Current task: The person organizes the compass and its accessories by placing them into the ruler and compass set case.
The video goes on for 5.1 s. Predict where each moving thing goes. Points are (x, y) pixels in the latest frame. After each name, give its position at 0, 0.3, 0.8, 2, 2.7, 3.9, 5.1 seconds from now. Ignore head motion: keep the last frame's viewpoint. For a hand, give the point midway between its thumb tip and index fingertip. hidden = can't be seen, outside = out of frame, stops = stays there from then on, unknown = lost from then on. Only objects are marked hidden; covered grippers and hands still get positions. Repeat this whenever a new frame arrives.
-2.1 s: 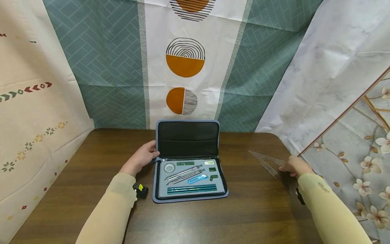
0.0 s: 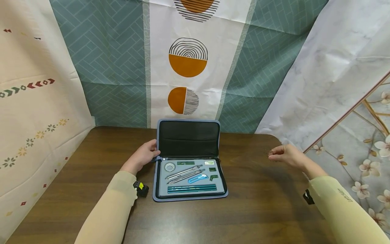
clear plastic set square: (268, 163) (254, 154) (228, 143) (195, 125) (194, 126) (192, 134) (192, 139)
right hand: (267, 158) (256, 150) (235, 140) (203, 124) (201, 125) (196, 135) (197, 142)

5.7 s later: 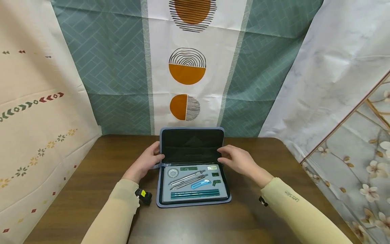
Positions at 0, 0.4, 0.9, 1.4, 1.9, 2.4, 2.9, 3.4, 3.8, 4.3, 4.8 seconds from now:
blue zippered compass set case: (193, 167) (194, 173) (194, 180) stops
left hand: (163, 149) (166, 152) (157, 166) (179, 183) (194, 199) (196, 199) stops
right hand: (217, 156) (230, 167) (232, 170) (231, 171) (227, 174) (225, 167) (224, 166) (223, 166) (223, 166) (225, 167) (227, 170)

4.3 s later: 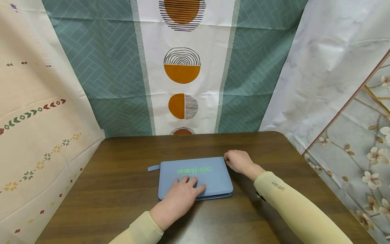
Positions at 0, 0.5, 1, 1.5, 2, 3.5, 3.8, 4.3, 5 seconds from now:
left hand: (198, 193) (198, 193) (198, 194) (198, 194) (198, 194) (198, 193) (198, 192) (199, 198) (203, 208)
right hand: (225, 162) (228, 165) (229, 170) (232, 176) (236, 186) (230, 202) (229, 199) (227, 189) (229, 172)

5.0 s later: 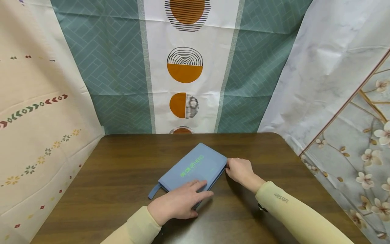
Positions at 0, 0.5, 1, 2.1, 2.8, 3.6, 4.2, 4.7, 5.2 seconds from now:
left hand: (203, 205) (191, 197) (194, 198) (197, 196) stops
right hand: (229, 171) (222, 164) (221, 158) (218, 162) (218, 174) (218, 186) (217, 195) (215, 203) (215, 204)

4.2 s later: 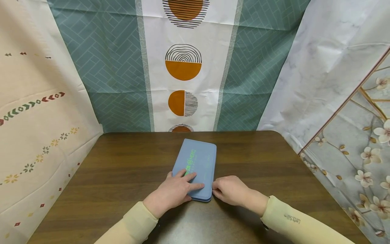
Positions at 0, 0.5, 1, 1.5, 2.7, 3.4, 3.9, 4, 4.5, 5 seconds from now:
blue zippered compass set case: (195, 167) (195, 167) (195, 167) (192, 167) (185, 166) (181, 167) stops
right hand: (215, 193) (214, 201) (214, 202) (222, 195) (220, 168) (219, 167) (219, 175) (219, 176) (217, 186) (216, 187)

